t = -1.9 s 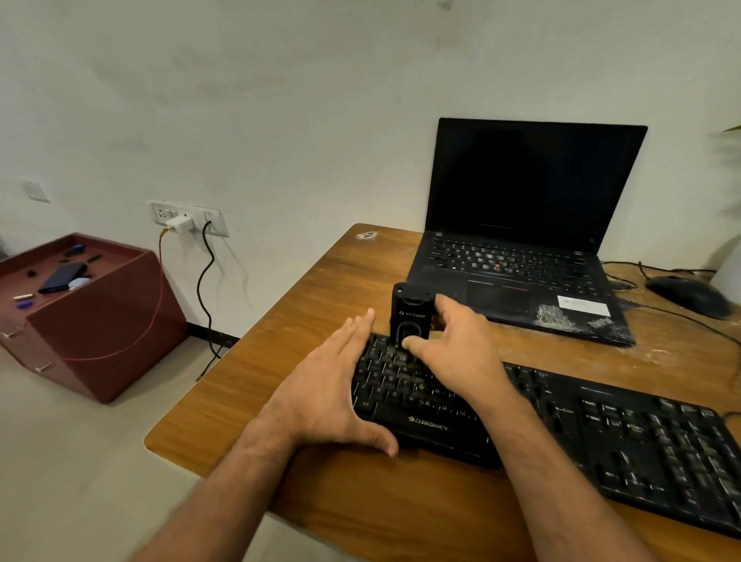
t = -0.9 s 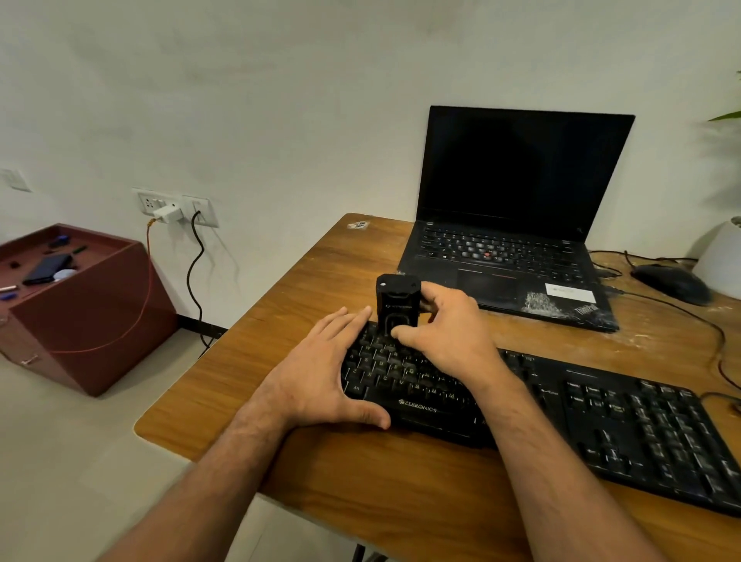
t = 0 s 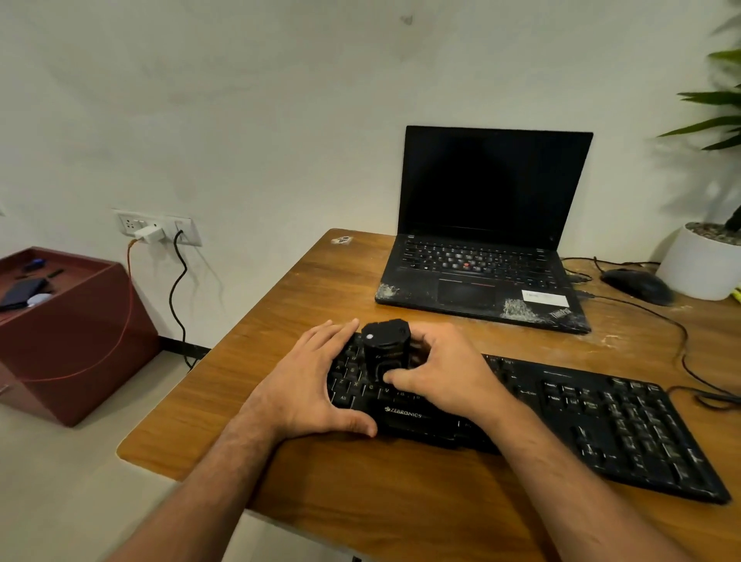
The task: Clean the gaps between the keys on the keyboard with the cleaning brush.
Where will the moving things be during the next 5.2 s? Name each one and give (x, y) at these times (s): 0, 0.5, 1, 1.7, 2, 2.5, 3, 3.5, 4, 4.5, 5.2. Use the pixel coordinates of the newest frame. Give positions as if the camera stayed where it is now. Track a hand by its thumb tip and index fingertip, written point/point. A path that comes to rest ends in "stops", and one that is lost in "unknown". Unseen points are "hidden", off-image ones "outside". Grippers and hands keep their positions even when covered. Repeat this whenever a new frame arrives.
black cleaning brush: (387, 350) (378, 333) (393, 327) (403, 324) (405, 318) (409, 315) (408, 323) (383, 343) (389, 331) (399, 323) (412, 330)
left hand: (381, 432)/(358, 316) (381, 430)/(362, 320) (380, 430)/(361, 323) (379, 429)/(370, 335) (379, 428)/(372, 336) (378, 427)/(372, 335) (377, 428)/(372, 332) (378, 425)/(370, 337) (378, 427)/(370, 334) (379, 428)/(371, 332) (378, 428)/(370, 327)
right hand: (385, 377)/(374, 339) (374, 357)/(367, 315) (384, 353)/(380, 316) (396, 349)/(395, 306) (399, 342)/(394, 303) (402, 338)/(400, 304) (403, 348)/(402, 310) (379, 372)/(376, 328) (383, 356)/(380, 319) (388, 350)/(384, 312) (399, 361)/(399, 325)

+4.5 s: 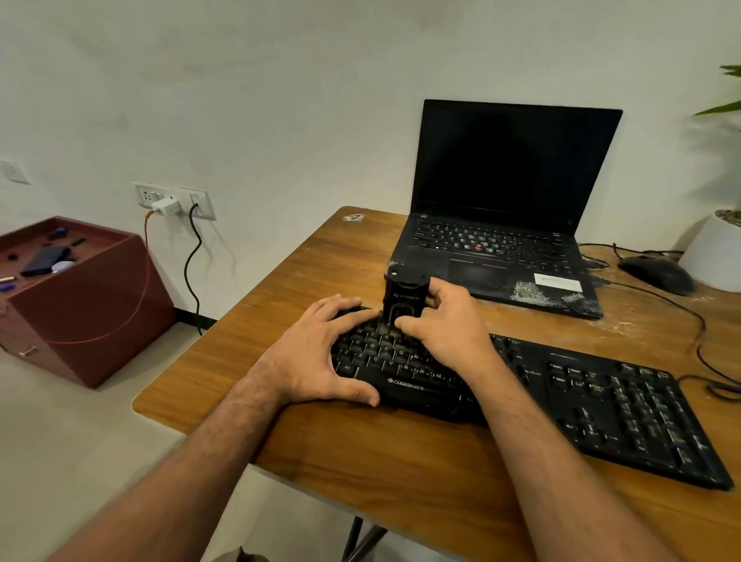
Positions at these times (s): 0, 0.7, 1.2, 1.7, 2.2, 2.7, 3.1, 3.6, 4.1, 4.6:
black cleaning brush: (405, 298) (418, 305) (406, 302) (410, 294) (407, 293) (404, 304) (404, 309) (379, 317) (411, 295) (437, 289)
right hand: (393, 324)/(391, 287) (403, 335)/(405, 299) (393, 326)/(392, 288) (403, 316)/(403, 282) (401, 316)/(399, 282) (400, 329)/(400, 290) (397, 333)/(396, 299) (376, 342)/(371, 304) (400, 319)/(401, 284) (426, 309)/(432, 276)

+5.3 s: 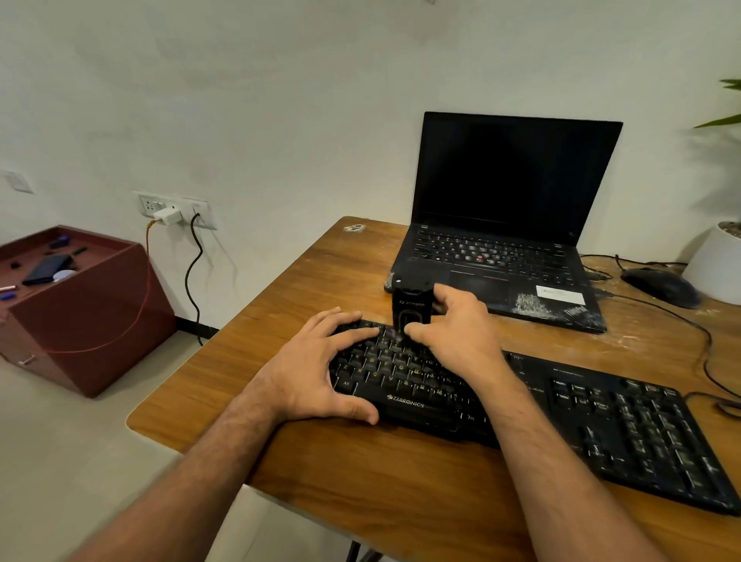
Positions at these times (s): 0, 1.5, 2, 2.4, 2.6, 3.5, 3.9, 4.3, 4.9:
black cleaning brush: (412, 306) (399, 326) (408, 328) (409, 332) (411, 329) (411, 307) (405, 315) (420, 305) (417, 311)
left hand: (379, 416)/(380, 325) (382, 419)/(368, 294) (380, 415)/(373, 315) (378, 418)/(371, 313) (378, 415)/(374, 316) (380, 411)/(379, 326) stops
right hand: (411, 327)/(409, 292) (392, 353)/(391, 309) (392, 358)/(391, 315) (399, 362)/(393, 324) (402, 354)/(397, 318) (401, 334)/(400, 297) (400, 340)/(394, 304) (411, 330)/(411, 294) (407, 336)/(406, 298)

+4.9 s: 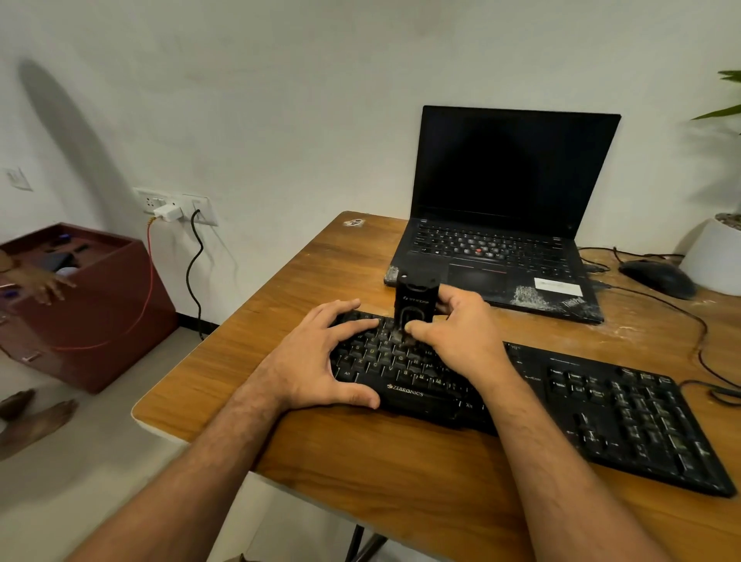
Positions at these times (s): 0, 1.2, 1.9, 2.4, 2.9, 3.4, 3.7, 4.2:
black cleaning brush: (416, 302) (415, 301) (420, 296) (424, 292) (403, 312) (418, 293) (424, 294) (429, 297)
right hand: (407, 327)/(405, 290) (409, 325)/(410, 289) (421, 315)/(414, 283) (413, 315)/(417, 284) (398, 338)/(395, 300) (413, 314)/(412, 280) (414, 321)/(416, 284) (423, 320)/(422, 285)

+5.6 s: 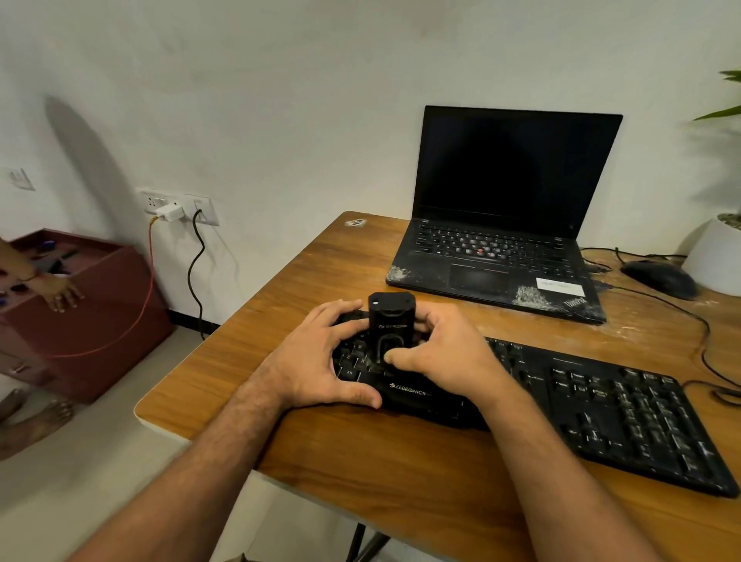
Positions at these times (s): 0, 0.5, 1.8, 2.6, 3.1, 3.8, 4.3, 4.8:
black cleaning brush: (391, 327) (414, 318) (436, 294) (425, 295) (415, 299) (423, 293) (396, 319) (406, 308)
right hand: (384, 358)/(374, 315) (405, 349)/(399, 310) (426, 316)/(427, 285) (415, 318)/(417, 287) (408, 318)/(411, 286) (414, 315)/(416, 285) (386, 348)/(387, 309) (394, 334)/(393, 297)

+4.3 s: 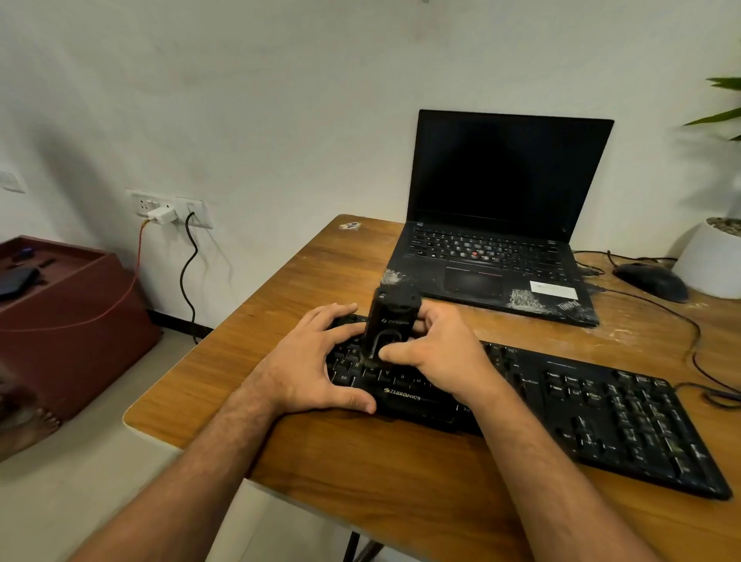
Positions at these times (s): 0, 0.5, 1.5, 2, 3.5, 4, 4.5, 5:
black cleaning brush: (391, 323) (401, 313) (400, 326) (426, 300) (421, 295) (415, 312) (377, 330) (438, 307)
right hand: (381, 352)/(382, 313) (389, 338)/(388, 301) (391, 358)/(389, 320) (411, 325)/(415, 291) (410, 317)/(412, 286) (401, 341)/(402, 303) (371, 359)/(364, 318) (426, 338)/(425, 300)

